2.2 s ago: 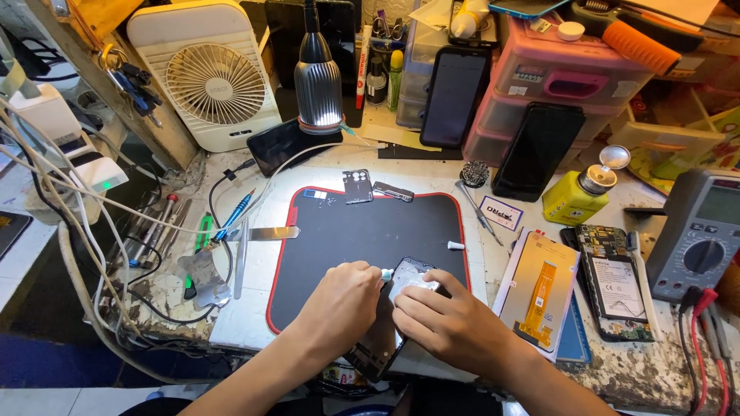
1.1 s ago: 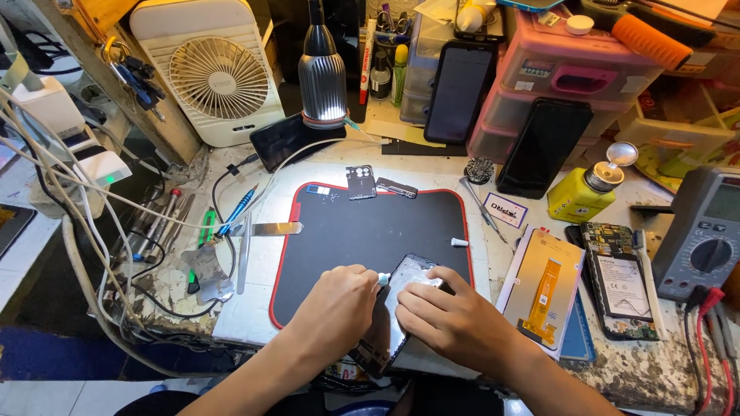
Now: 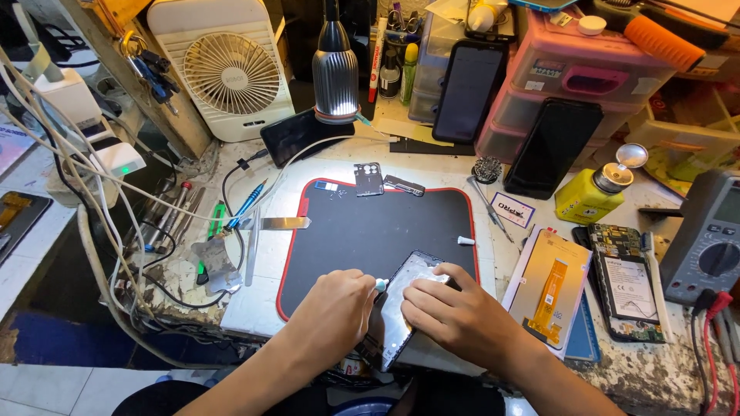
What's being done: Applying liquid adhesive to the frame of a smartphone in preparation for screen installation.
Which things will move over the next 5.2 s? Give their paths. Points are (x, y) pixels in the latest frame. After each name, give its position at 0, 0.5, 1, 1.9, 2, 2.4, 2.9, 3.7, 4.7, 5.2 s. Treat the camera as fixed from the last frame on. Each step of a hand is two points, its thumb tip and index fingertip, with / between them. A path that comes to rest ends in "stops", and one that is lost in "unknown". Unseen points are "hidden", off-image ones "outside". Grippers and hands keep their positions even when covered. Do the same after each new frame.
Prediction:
small teal and white adhesive tube: (378, 285) (375, 290) (372, 294) (364, 303) (365, 304) (361, 309) (356, 315) (348, 321) (341, 330) (339, 334)
left hand: (371, 290)/(355, 311) (364, 295)/(349, 316) (360, 300)/(344, 323) (355, 309)/(338, 331) (353, 311)/(338, 332) (351, 318)/(340, 338) (348, 321)/(331, 343) (341, 328)/(322, 351) (328, 336)/(309, 363) (318, 340)/(300, 366)

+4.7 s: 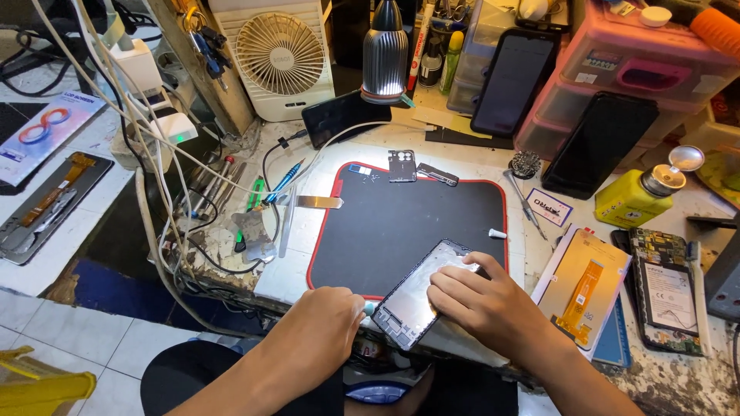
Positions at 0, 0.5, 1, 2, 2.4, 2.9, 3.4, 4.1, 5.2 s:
small teal and white adhesive tube: (368, 307) (366, 311) (363, 312) (347, 322) (281, 314) (307, 315) (312, 326) (364, 246) (337, 239)
left hand: (354, 312)/(335, 334) (345, 315)/(327, 336) (328, 325)/(324, 334) (331, 330)/(317, 345) (288, 308)/(297, 311) (307, 315)/(311, 315) (316, 325)/(315, 321) (370, 251)/(375, 238) (344, 246)/(348, 240)
right hand: (439, 294)/(435, 296) (440, 294)/(434, 296) (437, 295)/(436, 296) (439, 297)/(435, 296) (452, 296)/(427, 292) (474, 304)/(422, 288) (431, 370)/(416, 365) (464, 347)/(457, 324) (486, 301)/(475, 299)

